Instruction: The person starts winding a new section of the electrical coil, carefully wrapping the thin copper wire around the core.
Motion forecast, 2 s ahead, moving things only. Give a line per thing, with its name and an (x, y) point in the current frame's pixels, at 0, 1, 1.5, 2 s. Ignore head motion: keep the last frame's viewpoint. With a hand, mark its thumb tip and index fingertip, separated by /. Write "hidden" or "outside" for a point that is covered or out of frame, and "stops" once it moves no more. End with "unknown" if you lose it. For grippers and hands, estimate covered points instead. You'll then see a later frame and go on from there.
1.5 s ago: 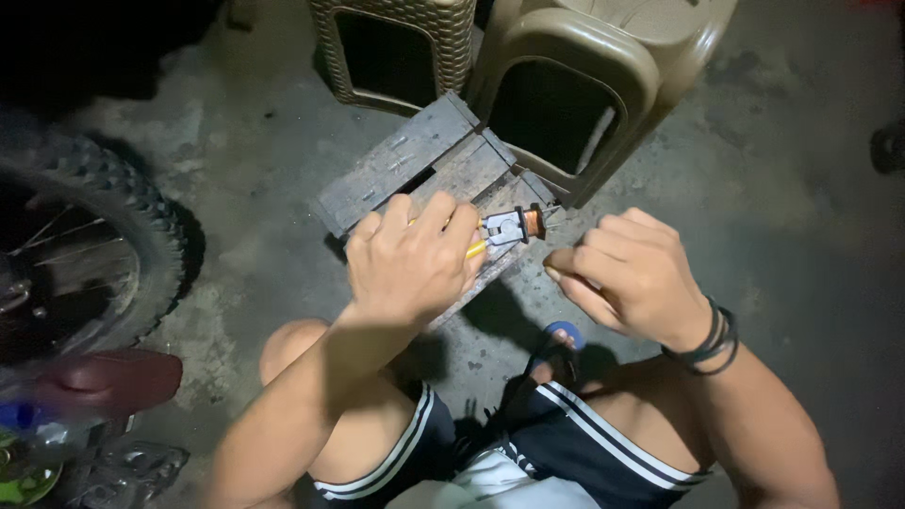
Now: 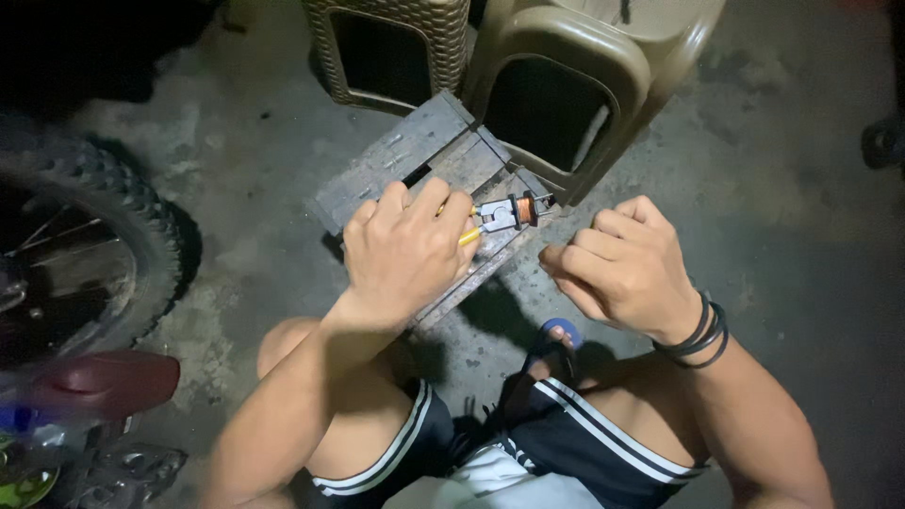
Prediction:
yellow-handled pliers: (482, 221) (503, 260) (509, 267) (509, 265)
small copper coil on black bobbin: (525, 211) (549, 256) (555, 264) (557, 261)
thin copper wire: hidden (544, 227) (551, 213) (556, 207)
left hand: (468, 215)/(451, 222) (491, 256)/(475, 241) (499, 264)/(486, 248) (482, 254)/(479, 249)
right hand: (549, 264)/(554, 262) (552, 210)/(541, 211) (564, 200)/(558, 204) (572, 192)/(567, 201)

